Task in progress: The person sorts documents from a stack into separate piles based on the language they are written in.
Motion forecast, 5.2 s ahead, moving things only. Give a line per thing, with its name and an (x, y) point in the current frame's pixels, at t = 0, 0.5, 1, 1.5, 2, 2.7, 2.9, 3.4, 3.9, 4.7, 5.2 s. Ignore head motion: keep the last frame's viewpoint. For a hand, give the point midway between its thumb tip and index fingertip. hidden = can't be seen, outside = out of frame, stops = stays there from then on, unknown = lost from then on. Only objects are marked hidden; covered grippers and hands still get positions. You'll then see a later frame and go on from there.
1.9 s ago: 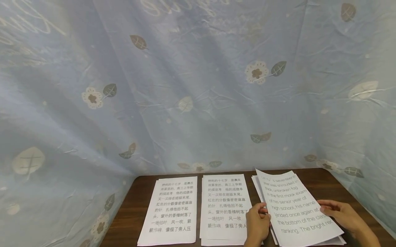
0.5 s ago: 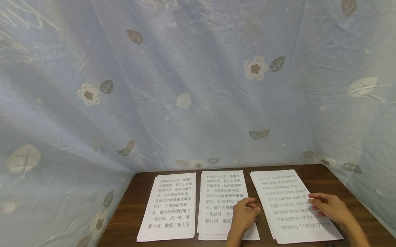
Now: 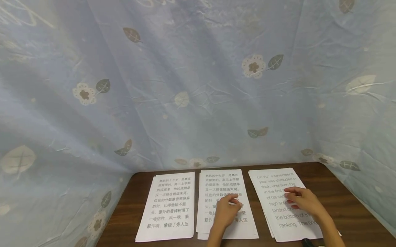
white sheet with Chinese text: (224, 200) (224, 200) (224, 200) (224, 200) (224, 200) (224, 200) (224, 200) (224, 201) (224, 200) (222, 199) (213, 198)
left hand: (239, 199) (224, 197) (210, 197) (199, 196) (196, 195) (199, 198) (199, 199) (200, 200) (201, 200) (199, 196) (189, 197)
right hand: (284, 192) (267, 191) (252, 193) (243, 194) (245, 193) (246, 195) (246, 197) (246, 198) (246, 198) (243, 194) (236, 195)

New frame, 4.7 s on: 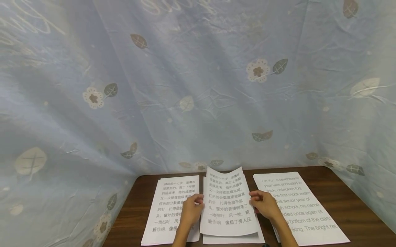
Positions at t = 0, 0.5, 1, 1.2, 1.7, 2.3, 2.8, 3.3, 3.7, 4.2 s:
white sheet with Chinese text: (227, 202) (218, 201) (208, 202) (205, 202) (195, 202) (185, 204) (178, 205) (175, 206) stops
left hand: (204, 199) (194, 200) (184, 202) (181, 202) (171, 203) (161, 206) (154, 207) (151, 208) stops
right hand: (248, 198) (241, 198) (231, 200) (228, 200) (219, 200) (208, 202) (200, 204) (196, 204) stops

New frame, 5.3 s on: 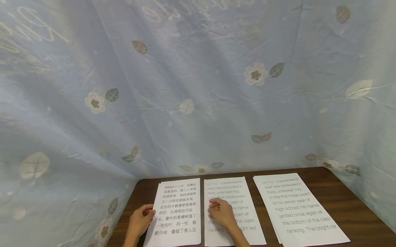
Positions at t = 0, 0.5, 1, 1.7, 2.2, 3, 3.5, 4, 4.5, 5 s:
left hand: (154, 207) (166, 203) (180, 201) (196, 199) (203, 197) (206, 200) stops
right hand: (208, 205) (221, 203) (234, 201) (248, 199) (253, 197) (255, 199) (253, 201) (251, 201) stops

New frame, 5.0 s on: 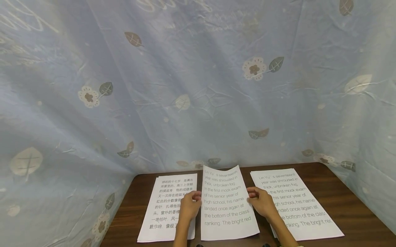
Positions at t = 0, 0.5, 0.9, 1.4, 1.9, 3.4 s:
white sheet with English text: (225, 203) (226, 203) (230, 203) (243, 202) (257, 202) (290, 201)
left hand: (201, 196) (201, 196) (205, 197) (218, 196) (231, 196) (261, 197)
right hand: (246, 194) (247, 194) (250, 194) (263, 192) (277, 192) (309, 191)

